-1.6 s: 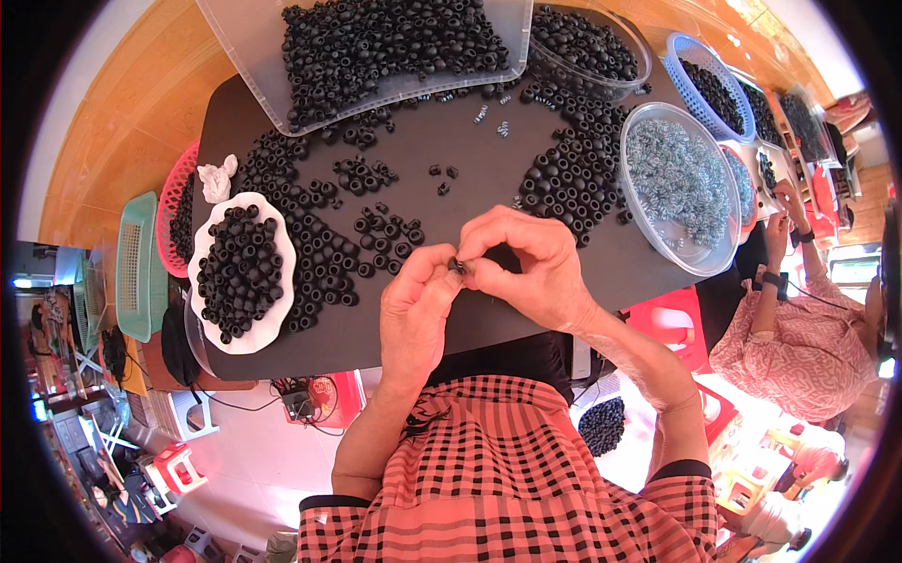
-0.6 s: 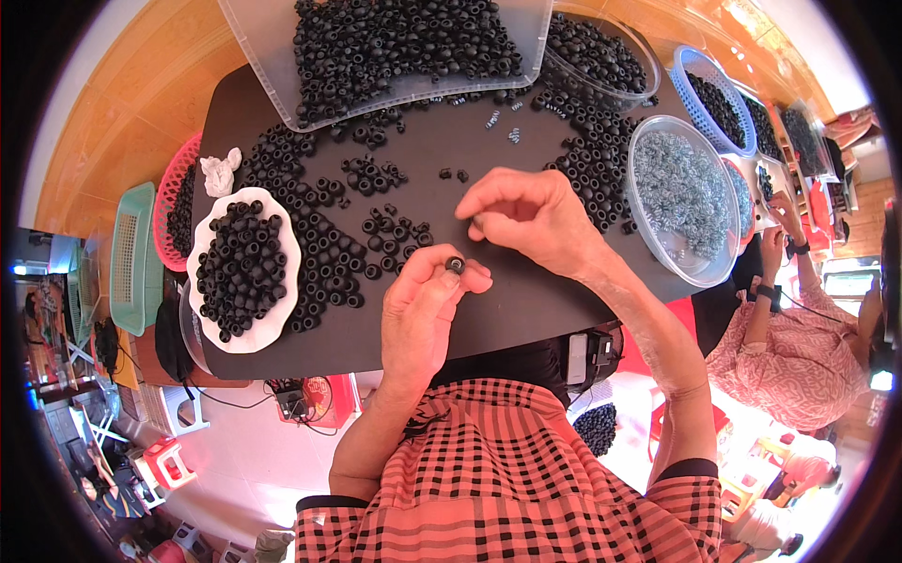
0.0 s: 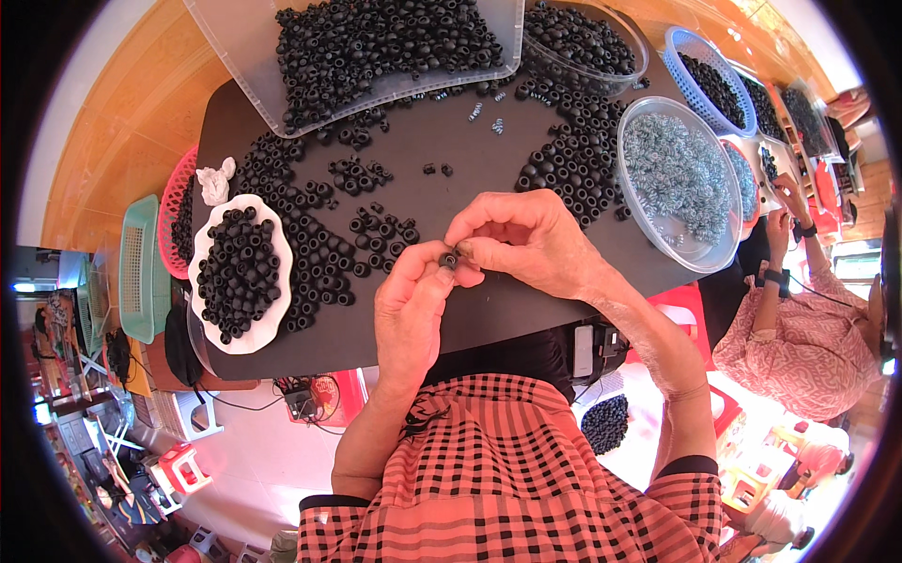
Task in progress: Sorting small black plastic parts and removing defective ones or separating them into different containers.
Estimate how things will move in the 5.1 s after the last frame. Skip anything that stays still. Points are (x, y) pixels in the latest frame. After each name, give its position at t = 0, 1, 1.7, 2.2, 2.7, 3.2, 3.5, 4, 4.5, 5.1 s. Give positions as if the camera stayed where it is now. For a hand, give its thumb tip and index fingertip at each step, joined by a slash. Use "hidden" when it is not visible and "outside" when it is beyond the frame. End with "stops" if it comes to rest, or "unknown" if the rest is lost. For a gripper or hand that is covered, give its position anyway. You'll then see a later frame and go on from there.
black plastic bead shell: (448, 260) (454, 262) (445, 252) (431, 252) (445, 260) (446, 261) (449, 263) (452, 264) stops
left hand: (442, 270)/(457, 245) (445, 271)/(456, 250) (433, 261)/(448, 241) (417, 261)/(435, 239) (434, 264)/(449, 250) (438, 266)/(453, 251) (441, 268)/(453, 253) (445, 270)/(458, 254) (450, 271)/(465, 253) (452, 267)/(466, 256)
right hand: (468, 252)/(456, 249) (463, 271)/(450, 244) (457, 266)/(440, 231) (474, 257)/(451, 243) (469, 265)/(462, 248) (471, 263)/(463, 250) (471, 270)/(465, 255) (478, 256)/(470, 242) (478, 259)/(458, 245) (474, 264)/(460, 250)

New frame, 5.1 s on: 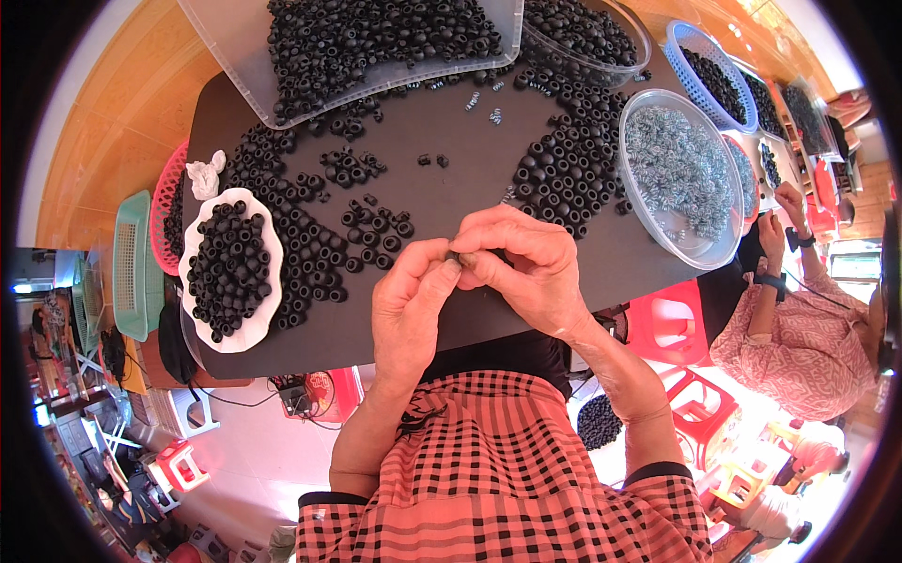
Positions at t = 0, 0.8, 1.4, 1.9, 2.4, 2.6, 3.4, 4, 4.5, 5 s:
black plastic bead shell: (452, 258) (447, 251) hidden hidden (451, 247) (453, 250) (455, 247) (613, 13) hidden hidden
left hand: (447, 261)/(461, 250) (437, 257)/(455, 236) (450, 258)/(461, 246) (442, 256)/(457, 235) (439, 256)/(458, 235) (437, 254)/(458, 239) (431, 244)/(461, 248) (435, 253)/(472, 262) (443, 264)/(473, 268) (449, 260)/(474, 263)
right hand: (470, 259)/(456, 244) (461, 270)/(448, 237) (461, 265)/(458, 239) (458, 266)/(451, 235) (456, 263)/(451, 220) (457, 263)/(453, 228) (458, 256)/(451, 226) (608, 23)/(615, 6) (453, 153)/(435, 135) (425, 156)/(413, 145)

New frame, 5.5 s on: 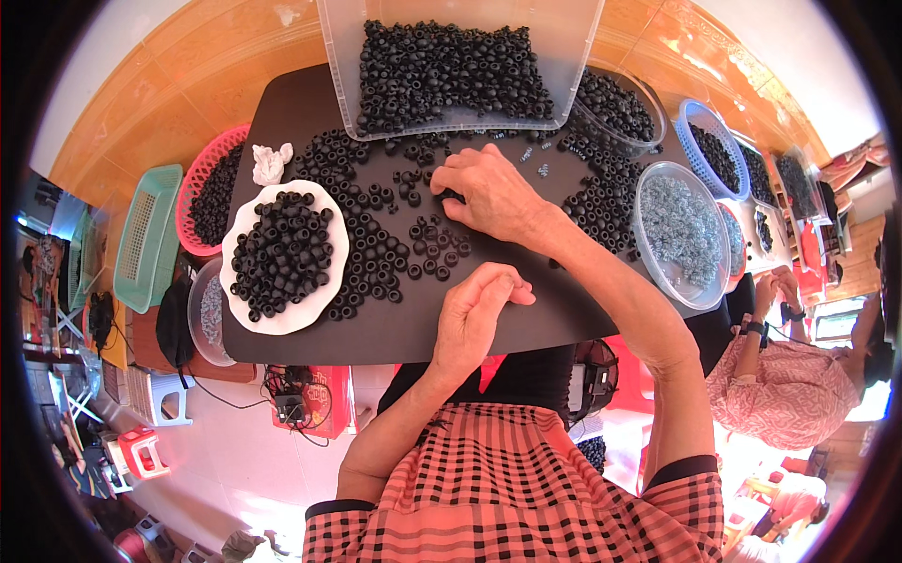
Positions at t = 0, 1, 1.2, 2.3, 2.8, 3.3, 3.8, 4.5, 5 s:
black plastic bead shell: (438, 196) (492, 261) (493, 264) (490, 263) (489, 264) (487, 266) (487, 265) (496, 272) (498, 273)
small black plastic plunger: (503, 197) (503, 197) (503, 197) (503, 197) (503, 197) (503, 196) (510, 220) (507, 266) hidden
small metal spring: (530, 153) (530, 153) (530, 153) (497, 253) hidden hidden hidden hidden hidden
left hand: (502, 279)/(517, 283) (487, 270)/(493, 251) (491, 271)/(498, 255) (485, 271)/(492, 256) (486, 274)/(489, 256) (485, 274)/(491, 261) (485, 273)/(491, 260) (489, 278)/(500, 264) (488, 276)/(506, 265)
right hand: (450, 207)/(440, 192) (523, 244)/(517, 240) (539, 155)/(533, 148) (505, 256)/(500, 249) (505, 266)/(500, 259) (517, 203)/(512, 193) (514, 226)/(511, 217) (516, 268)/(503, 266) (515, 282)/(498, 262)

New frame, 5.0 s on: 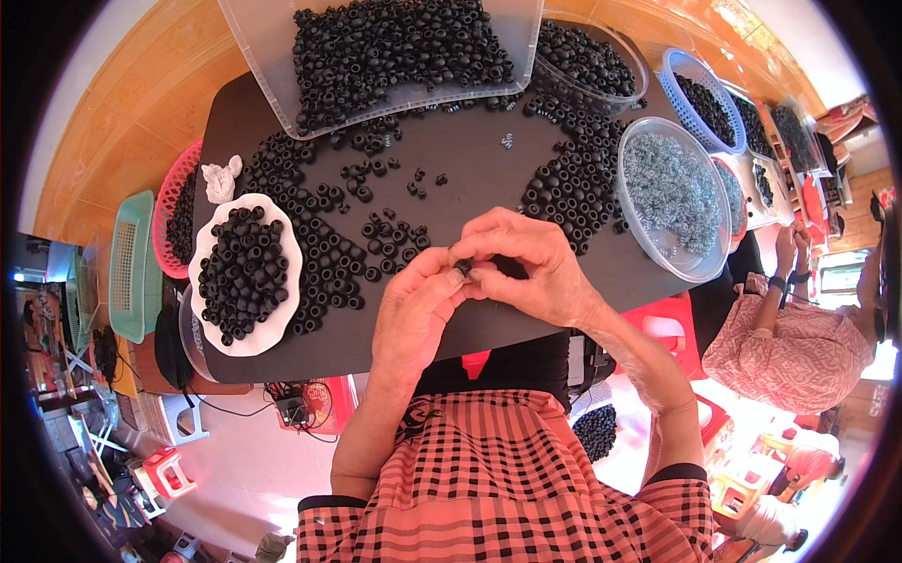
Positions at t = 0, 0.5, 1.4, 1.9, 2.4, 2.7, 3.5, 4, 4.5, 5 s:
black plastic bead shell: hidden hidden hidden hidden (375, 148) (415, 173) (439, 257) (422, 252) (447, 263) (451, 266)
small metal spring: hidden hidden hidden hidden hidden hidden (410, 162) (412, 160) (450, 259) (450, 263)
left hand: (451, 271)/(472, 255) (449, 278)/(474, 257) (446, 261)/(480, 262) (447, 262)/(486, 268) (456, 268)/(489, 271) (449, 269)/(471, 261) (420, 261)/(437, 242) (407, 261)/(421, 236) (442, 267)/(452, 251) (445, 274)/(457, 257)
right hand: (483, 275)/(460, 256) (471, 285)/(460, 259) (472, 268)/(471, 238) (550, 63)/(549, 50) (390, 151)/(378, 141) (426, 178)/(412, 164) (445, 183)/(436, 179) (428, 161)/(421, 154) (467, 260)/(454, 253) (461, 161)/(448, 151)

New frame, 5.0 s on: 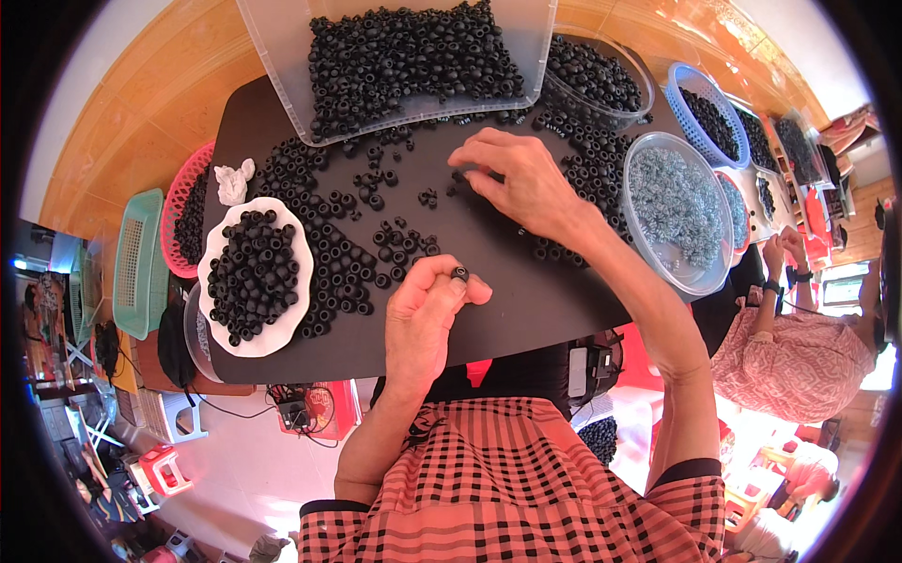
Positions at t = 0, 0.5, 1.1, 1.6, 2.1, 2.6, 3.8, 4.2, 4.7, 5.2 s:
small black plastic plunger: (457, 175) (465, 211) (471, 267) hidden hidden hidden hidden hidden hidden hidden
left hand: (453, 282)/(465, 266) (451, 280)/(466, 263) (460, 278)/(469, 261) (457, 280)/(465, 261) (455, 279)/(471, 265) (450, 277)/(473, 258) (453, 276)/(481, 283) (463, 281)/(492, 280) stops
right hand: (472, 172)/(460, 163) (479, 214)/(466, 207) (484, 269)/(467, 262) (481, 290)/(465, 263) (472, 288)/(467, 268) (474, 285)/(469, 254) (478, 282)/(477, 250) (602, 72)/(606, 56) (423, 142)/(406, 137) (427, 158)/(416, 145)

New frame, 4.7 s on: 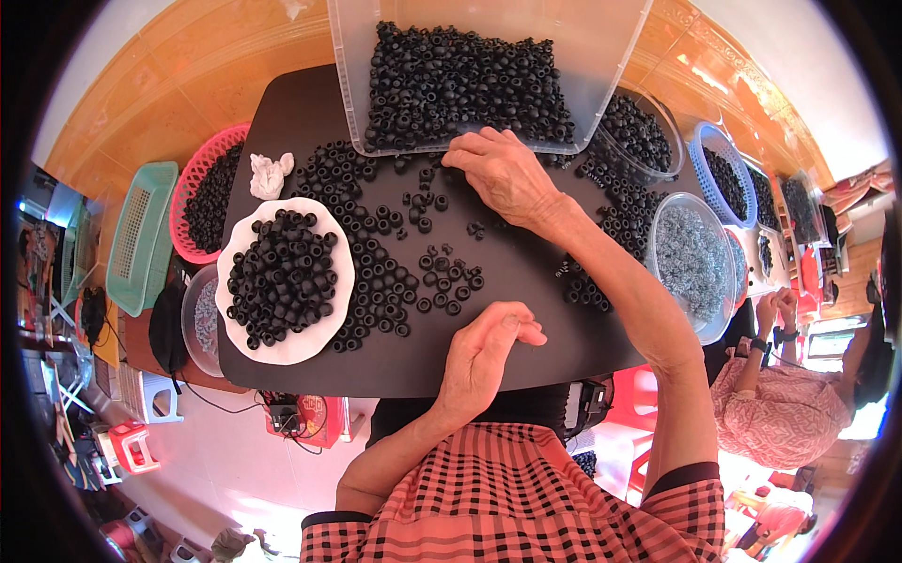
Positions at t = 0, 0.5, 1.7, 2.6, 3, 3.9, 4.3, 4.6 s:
black plastic bead shell: hidden (463, 183) (506, 310) (507, 325) (515, 340) (508, 325) (505, 323) (497, 315)
small metal spring: hidden hidden hidden hidden hidden hidden (502, 221) (501, 240)
left hand: (508, 316)/(530, 319) (511, 318)/(527, 319) (497, 310)/(503, 298) (499, 327)/(508, 316) (504, 339)/(512, 326) (505, 328)/(512, 323) (501, 329)/(509, 322) (493, 319)/(502, 311)
right hand: (473, 172)/(458, 165) (474, 189)/(465, 174) (523, 318)/(529, 308) (525, 336)/(533, 322) (534, 351)/(544, 340) (528, 177)/(521, 163) (526, 196)/(513, 180) (513, 225)/(506, 218)

